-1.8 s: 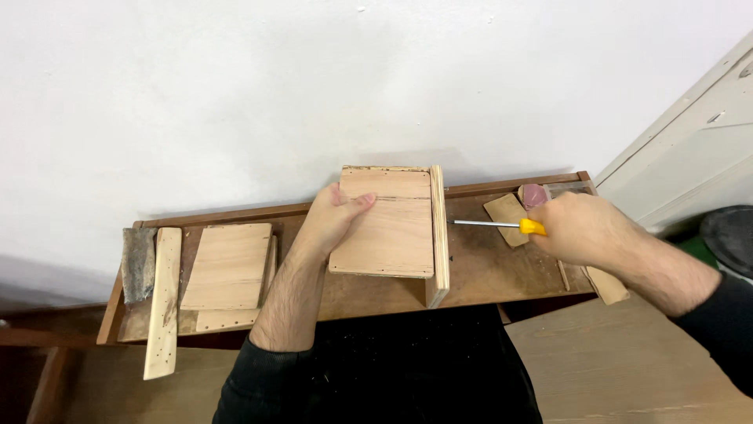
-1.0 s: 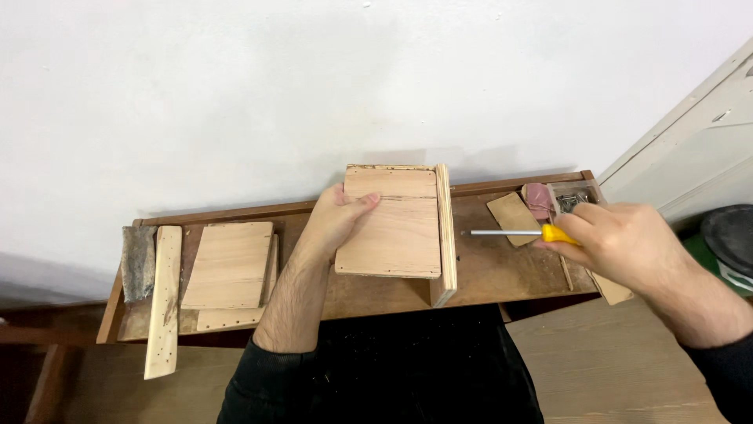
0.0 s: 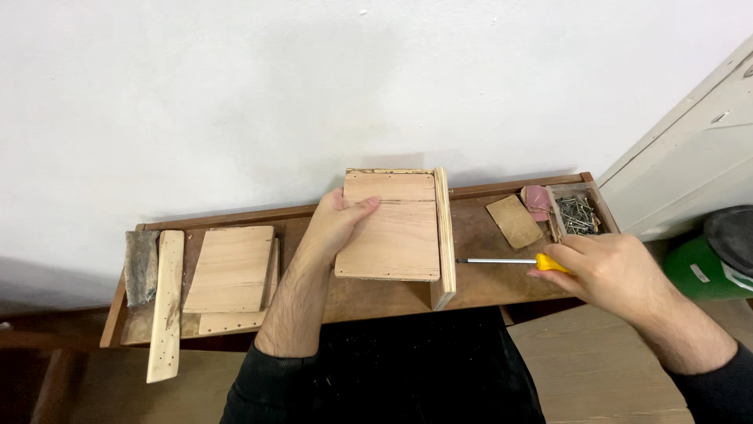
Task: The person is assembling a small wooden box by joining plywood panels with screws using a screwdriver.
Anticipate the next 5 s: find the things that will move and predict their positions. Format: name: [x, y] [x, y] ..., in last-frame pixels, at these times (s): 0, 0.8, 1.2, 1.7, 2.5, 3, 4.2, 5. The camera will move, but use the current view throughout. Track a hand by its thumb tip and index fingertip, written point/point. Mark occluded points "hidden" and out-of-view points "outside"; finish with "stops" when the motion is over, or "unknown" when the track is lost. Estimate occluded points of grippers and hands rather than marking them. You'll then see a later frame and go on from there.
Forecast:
right hand: [534, 271]/[554, 260] [544, 274]/[543, 269] [540, 281]/[537, 263] [542, 294]/[543, 254] [549, 279]/[539, 257] [553, 285]/[547, 256] [556, 289]/[557, 263] [564, 287]/[561, 256]

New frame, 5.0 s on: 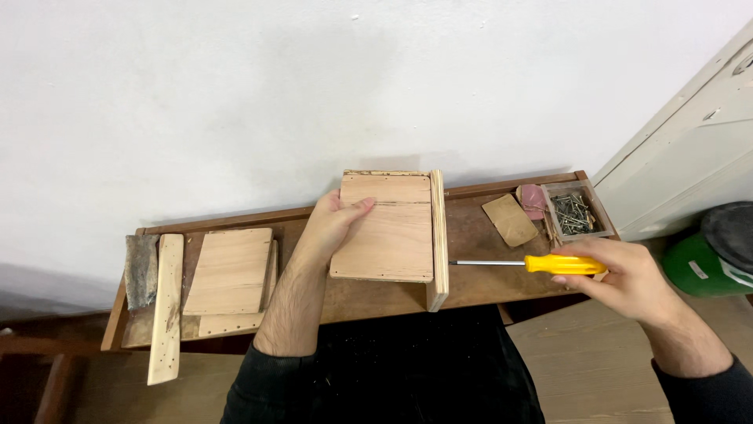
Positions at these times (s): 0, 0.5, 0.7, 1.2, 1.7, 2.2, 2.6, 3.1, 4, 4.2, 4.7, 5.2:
yellow-handled screwdriver: [529, 264] [531, 263] [530, 265] [531, 263] [531, 267] [533, 268] [516, 210] [424, 185] [502, 191] [495, 206] [510, 235] [538, 267]
partly assembled plywood box: [389, 232] [391, 232] [390, 233] [392, 232] [394, 232] [395, 232] [394, 232] [392, 233] [387, 250] [388, 246] [396, 251] [399, 251]
left hand: [373, 198]/[368, 196] [373, 199]/[372, 193] [373, 198]/[369, 195] [374, 199]/[372, 194] [374, 200]/[370, 194] [375, 199]/[368, 196] [375, 201]/[374, 196] [382, 199]/[372, 195] [386, 211]/[379, 200] [387, 211]/[382, 198] [457, 192]/[440, 200] [452, 192]/[438, 196]
right hand: [559, 284]/[555, 254] [560, 282]/[557, 255] [559, 272]/[555, 258] [555, 283]/[554, 252] [547, 286]/[550, 261] [555, 267]/[550, 273] [539, 222]/[536, 213] [439, 189]/[440, 187] [521, 201]/[517, 199] [514, 215]/[506, 217] [535, 242]/[528, 238] [559, 282]/[562, 270]

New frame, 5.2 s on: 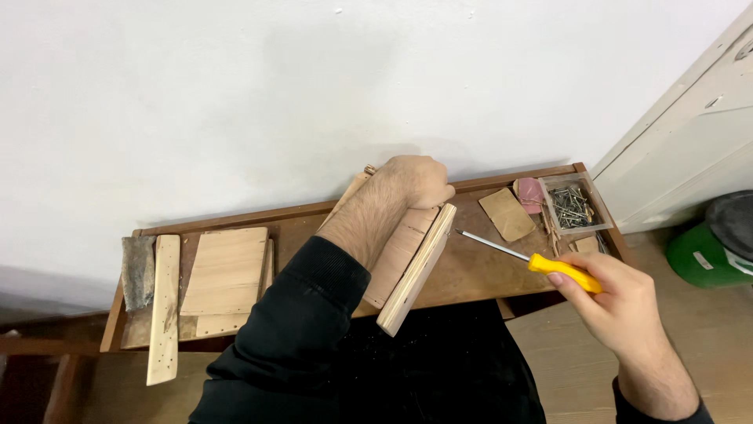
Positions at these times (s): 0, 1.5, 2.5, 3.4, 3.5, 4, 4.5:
right hand: [553, 277]/[557, 264] [552, 279]/[566, 256] [564, 282]/[578, 257] [572, 286]/[583, 260] [578, 272]/[577, 256] [571, 283]/[582, 261] [570, 285]/[581, 259]

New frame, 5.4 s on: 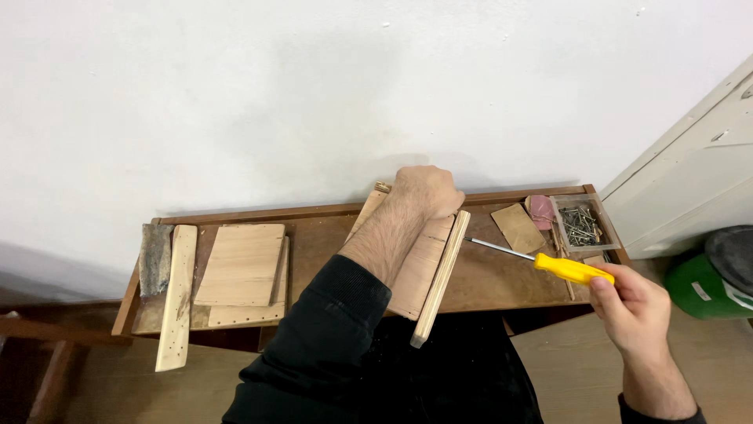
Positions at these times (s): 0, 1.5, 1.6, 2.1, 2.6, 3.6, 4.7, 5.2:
yellow-handled screwdriver: [540, 261] [536, 263] [539, 264] [535, 266] [540, 262] [519, 271] [492, 258] [490, 255]
partly assembled plywood box: [411, 257] [412, 258] [412, 259] [412, 258] [412, 258] [399, 258] [378, 263] [380, 267]
left hand: [453, 192]/[443, 195] [455, 190]/[444, 197] [454, 190]/[444, 197] [452, 192]/[443, 197] [454, 190]/[442, 196] [381, 211]/[391, 198] [375, 201]/[365, 201] [382, 203]/[368, 201]
right hand: [595, 276]/[590, 267] [581, 263]/[574, 288] [571, 291]/[582, 267] [570, 262]/[555, 296] [581, 265]/[572, 272] [549, 283]/[542, 271] [500, 274]/[515, 260] [442, 286]/[443, 268]

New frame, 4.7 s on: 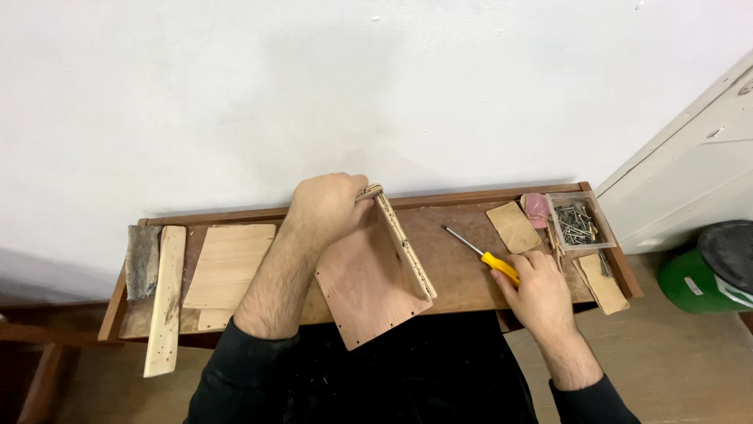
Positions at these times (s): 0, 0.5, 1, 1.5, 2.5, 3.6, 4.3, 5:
left hand: [368, 202]/[358, 201] [375, 204]/[361, 202] [381, 201]/[355, 203] [383, 203]/[355, 205] [364, 217]/[352, 205] [363, 214]/[362, 202] [354, 217]/[357, 202] [327, 217]/[306, 219]
right hand: [495, 273]/[510, 260] [437, 288]/[437, 270] [443, 291]/[439, 282] [439, 294]/[441, 288] [433, 308]/[447, 303] [420, 284]/[414, 250] [463, 281]/[450, 259] [438, 316]/[442, 283]

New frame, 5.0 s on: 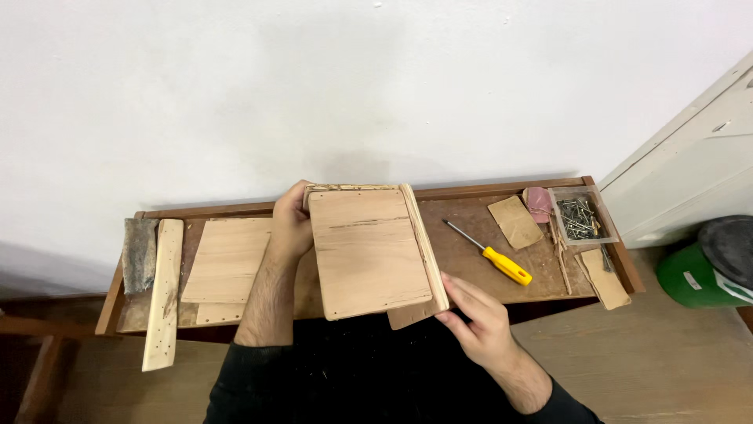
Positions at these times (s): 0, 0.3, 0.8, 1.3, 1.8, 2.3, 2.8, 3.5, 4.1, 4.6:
partly assembled plywood box: [372, 252] [356, 256] [351, 255] [349, 254] [374, 250] [363, 239] [375, 241] [369, 233] [367, 232] [393, 247]
left hand: [327, 211]/[305, 213] [316, 208]/[322, 196] [319, 214]/[321, 204] [323, 220]/[323, 213] [312, 221]/[289, 229] [340, 226]/[346, 228] [377, 261]/[387, 258] [379, 264]/[390, 256] [393, 256]/[401, 248] [431, 274]/[436, 241]
right hand: [439, 312]/[444, 278] [415, 325]/[423, 287] [399, 327]/[414, 270] [398, 330]/[410, 262] [435, 303]/[447, 266] [463, 260]/[453, 220] [452, 222]/[442, 195] [441, 217]/[435, 187] [438, 243]/[444, 197] [449, 283]/[456, 243]

